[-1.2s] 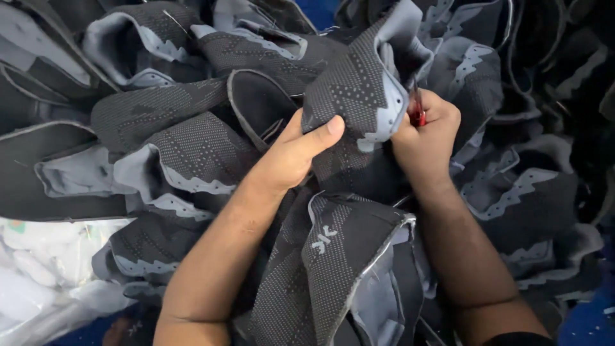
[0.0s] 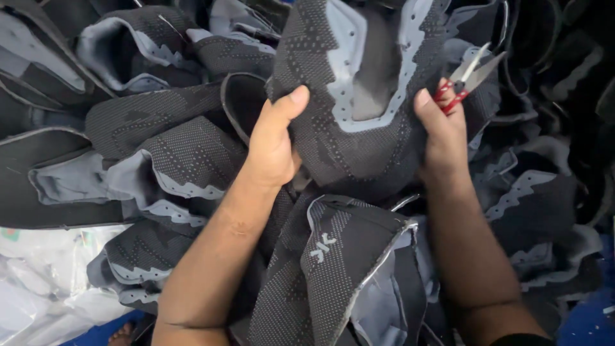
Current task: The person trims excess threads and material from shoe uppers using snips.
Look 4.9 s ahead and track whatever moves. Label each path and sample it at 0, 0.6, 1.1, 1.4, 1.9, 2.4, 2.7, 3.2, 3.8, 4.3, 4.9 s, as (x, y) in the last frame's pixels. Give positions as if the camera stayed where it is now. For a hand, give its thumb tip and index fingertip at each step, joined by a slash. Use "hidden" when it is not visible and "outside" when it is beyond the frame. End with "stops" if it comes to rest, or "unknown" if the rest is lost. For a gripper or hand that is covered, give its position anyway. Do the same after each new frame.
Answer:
black knit shoe upper with grey trim: (360, 88) (376, 85) (299, 50) (426, 61) (434, 60) (377, 58) (395, 51) (387, 56) (389, 89) (368, 84) (342, 80)
red-handled thread snips: (463, 85) (473, 90) (450, 99) (448, 139) (438, 134) (395, 110) (385, 119) (394, 119) (426, 111) (450, 104) (481, 100)
left hand: (301, 93)/(327, 70) (351, 123)/(355, 95) (338, 89)/(342, 79) (362, 150)/(388, 121) (358, 106)/(359, 99) (329, 88)/(335, 81) (356, 117)/(360, 109) (325, 94)/(330, 90) (318, 120)/(338, 67) (329, 106)/(347, 58) (339, 137)/(325, 44)
right hand: (425, 93)/(416, 71) (432, 92)/(430, 71) (403, 102)/(425, 67) (411, 129)/(426, 79) (408, 116)/(418, 104) (389, 115)/(404, 117) (371, 125)/(388, 124) (343, 153)/(399, 112) (450, 127)/(423, 86) (426, 114)/(425, 96) (462, 92)/(450, 83)

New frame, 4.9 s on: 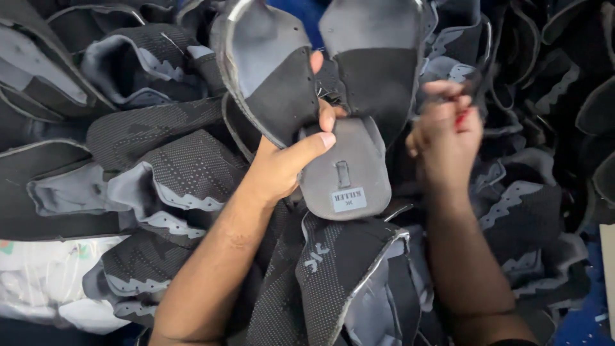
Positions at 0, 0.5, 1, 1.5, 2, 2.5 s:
black knit shoe upper with grey trim: (332, 91) (339, 76) (337, 69) (355, 84) (361, 83) (362, 105)
red-handled thread snips: (465, 108) (436, 107) (479, 110) (449, 109) (458, 104) hidden
left hand: (330, 144)/(315, 59) (329, 130)/(314, 60) (341, 127)/(329, 85) (285, 93)/(248, 53) (258, 86)/(262, 91) (298, 94)/(301, 92)
right hand: (446, 101)/(435, 93) (404, 107)/(402, 89) (438, 99)/(448, 92) (413, 105)/(423, 117) (419, 104)/(433, 116) (436, 131)/(427, 125)

